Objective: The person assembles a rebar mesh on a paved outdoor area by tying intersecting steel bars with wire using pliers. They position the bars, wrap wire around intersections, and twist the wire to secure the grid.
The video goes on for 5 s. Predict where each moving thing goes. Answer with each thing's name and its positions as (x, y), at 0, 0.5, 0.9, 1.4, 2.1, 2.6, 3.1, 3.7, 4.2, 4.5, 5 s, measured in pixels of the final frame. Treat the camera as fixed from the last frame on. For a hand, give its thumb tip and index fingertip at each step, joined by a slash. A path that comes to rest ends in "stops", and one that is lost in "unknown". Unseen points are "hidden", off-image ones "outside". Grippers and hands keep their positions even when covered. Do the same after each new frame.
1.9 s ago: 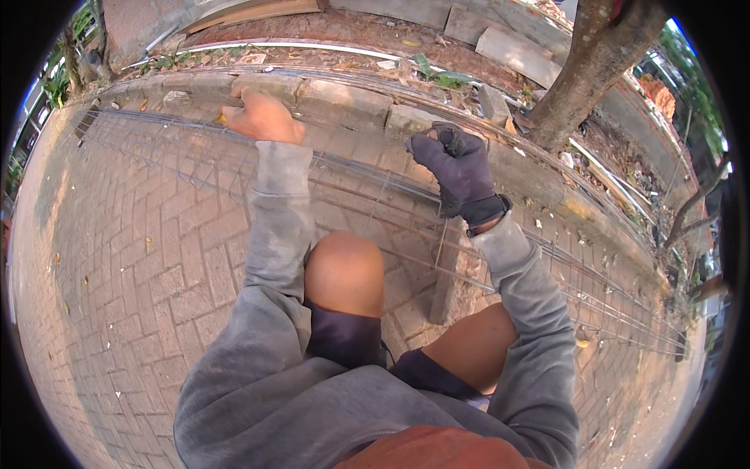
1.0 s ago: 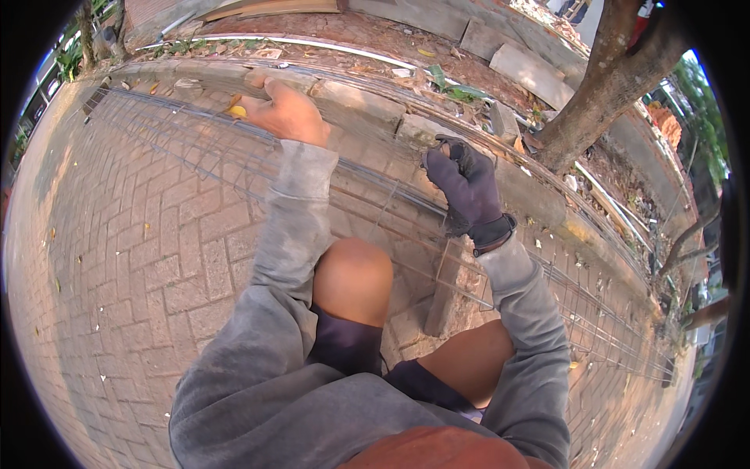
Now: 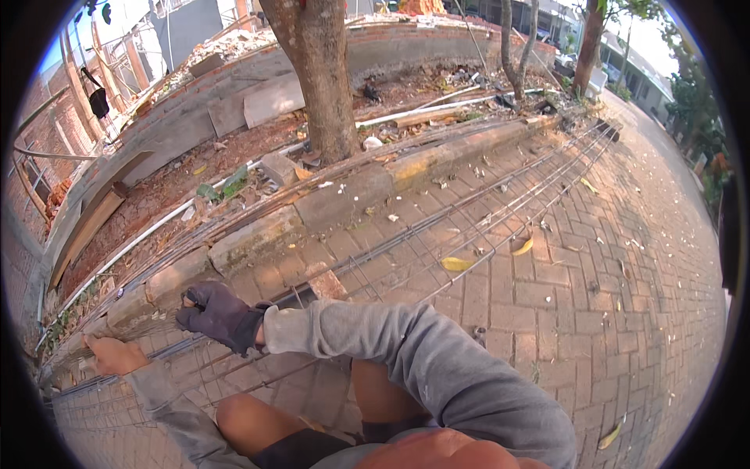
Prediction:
thin steel tie wire: (152, 327) (173, 286) (224, 328) (412, 176) (254, 224) (321, 202) (351, 171) (315, 305) (366, 385) (389, 371) (409, 366)
left hand: (84, 330)/(86, 328) (91, 349)/(85, 347) (112, 431)/(107, 432) outside (269, 238)/(267, 216) (308, 213)/(316, 213) (355, 177)/(356, 177) (252, 367)/(246, 372) (386, 389)/(365, 367) (368, 385)/(363, 380) (379, 384)/(376, 382)
right hand: (179, 319)/(191, 318) (250, 237)/(249, 241) (439, 161)/(437, 165) (408, 161)/(407, 165) (247, 204)/(255, 205) (341, 209)/(328, 169) (360, 156)/(352, 151) (382, 248)/(371, 248) (376, 382)/(369, 379) (418, 361)/(420, 353) (442, 348)/(441, 341)

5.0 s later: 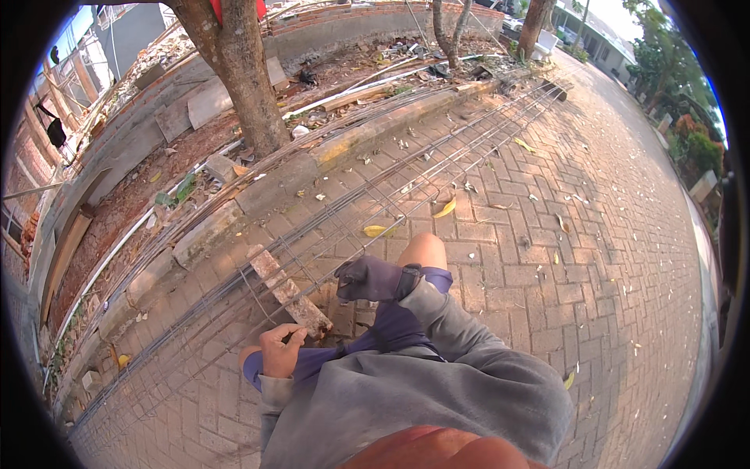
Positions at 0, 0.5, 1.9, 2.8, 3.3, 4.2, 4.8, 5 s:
thin steel tie wire: (322, 314) (319, 323) (321, 285) (321, 285) (329, 301) (335, 329) (333, 331) (328, 324)
left hand: (303, 330)/(303, 329) (321, 326)/(321, 330) (317, 293)/(323, 300) (315, 294)/(322, 295) (326, 308)/(331, 313) (332, 334)/(335, 339) (329, 337)/(331, 335) (325, 330)/(326, 329)
right hand: (343, 297)/(344, 292) (315, 319)/(322, 312) (327, 269)/(328, 275) (324, 279)/(317, 273) (335, 295)/(328, 288) (345, 330)/(334, 315) (335, 330)/(334, 313) (336, 336)/(331, 322)

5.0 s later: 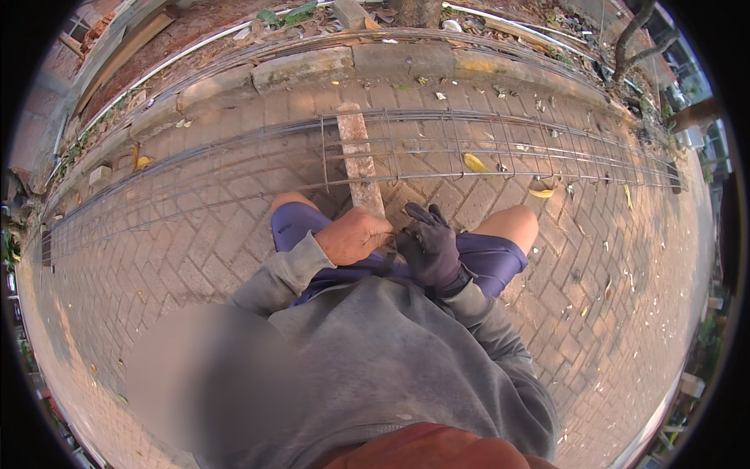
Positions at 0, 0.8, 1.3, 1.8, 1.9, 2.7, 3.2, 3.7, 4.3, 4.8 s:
thin steel tie wire: (395, 233) (402, 194) (376, 217) (417, 168) (389, 182) (372, 191) (387, 232) (394, 244) (383, 215) (393, 221)
left hand: (389, 238)/(390, 236) (346, 196)/(353, 194) (347, 178)/(354, 172) (373, 206)/(382, 199) (354, 198)/(360, 189) (316, 202)/(320, 187) (379, 241)/(378, 228) (389, 236)/(390, 230) (378, 221)/(379, 210) (382, 228)/(377, 227)
right hand: (395, 250)/(400, 234) (447, 212)/(450, 193) (418, 240)/(396, 237) (462, 143)/(469, 127) (415, 185)/(404, 166) (426, 195)/(422, 183) (391, 223)/(389, 232) (406, 244)/(401, 255) (392, 227)/(382, 216) (403, 211)/(402, 198)

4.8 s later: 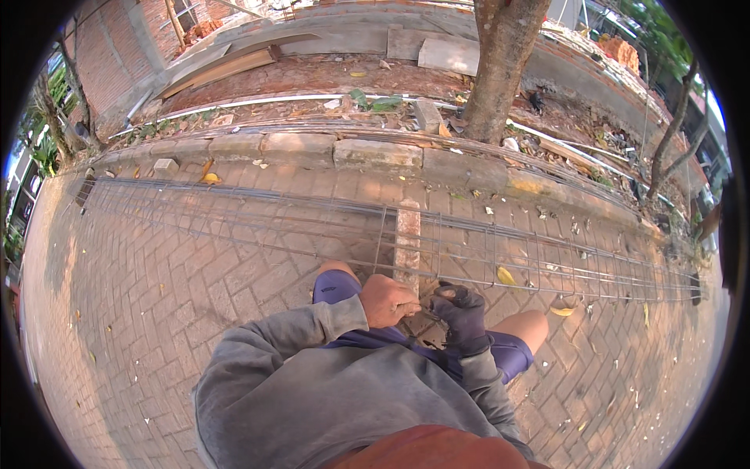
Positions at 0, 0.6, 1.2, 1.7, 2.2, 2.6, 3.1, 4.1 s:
thin steel tie wire: (427, 307) (419, 320) (454, 277) (488, 215) (484, 210) (491, 267) (479, 255) (481, 268)
left hand: (416, 311)/(412, 308) (411, 322)/(404, 320) (415, 261)/(429, 260) (460, 194)/(462, 190) (453, 175)/(461, 159) (473, 212)/(473, 205) (479, 224)/(479, 221) (432, 225)/(439, 220)
right hand: (437, 301)/(438, 291) (403, 329)/(417, 321) (460, 293)/(463, 279) (509, 227)/(504, 226) (497, 229)/(492, 232) (495, 238)/(485, 241) (487, 240)/(475, 246) (483, 265)/(482, 269)

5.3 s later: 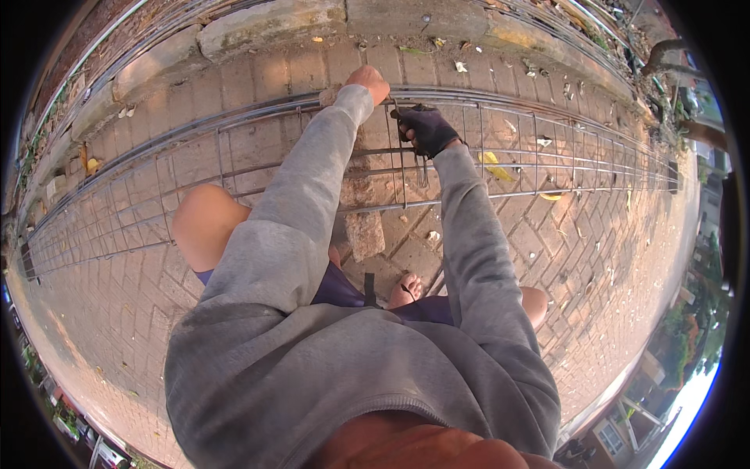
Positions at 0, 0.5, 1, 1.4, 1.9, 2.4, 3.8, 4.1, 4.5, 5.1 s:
thin steel tie wire: (404, 124) (397, 114) (398, 111) (399, 116) (402, 126) (401, 124) (396, 118) (394, 108) stops
left hand: (380, 88)/(379, 89) (384, 85)/(384, 86) (404, 96)/(403, 92) (407, 99)/(398, 96) (392, 121)/(391, 119) (389, 115)/(386, 113) (384, 112)/(376, 108) (396, 92)/(392, 87) (407, 101)/(400, 98) (397, 92)/(393, 89)
right hand: (405, 123)/(393, 119) (396, 121)/(389, 112) (390, 118)/(391, 114) (399, 124)/(398, 119) (395, 116)/(396, 108) (395, 122)/(391, 113) (393, 110)/(394, 113) stops

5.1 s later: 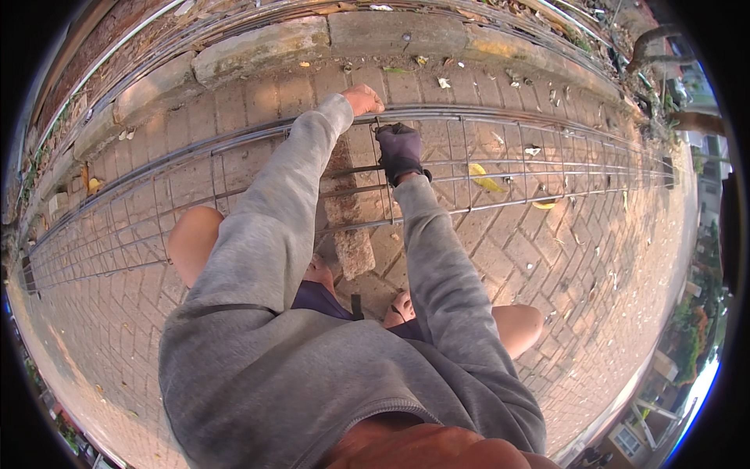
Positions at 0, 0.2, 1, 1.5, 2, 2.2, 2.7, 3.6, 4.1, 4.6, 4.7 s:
left hand: (382, 112)/(379, 110) (380, 111)/(383, 107) (384, 144)/(384, 137) (382, 114)/(379, 111) (384, 115)/(377, 114) (382, 108)/(376, 110) (389, 111)/(383, 112) (385, 115)/(383, 110) (387, 112)/(390, 104) (372, 108)/(367, 104) (367, 105)/(362, 105)

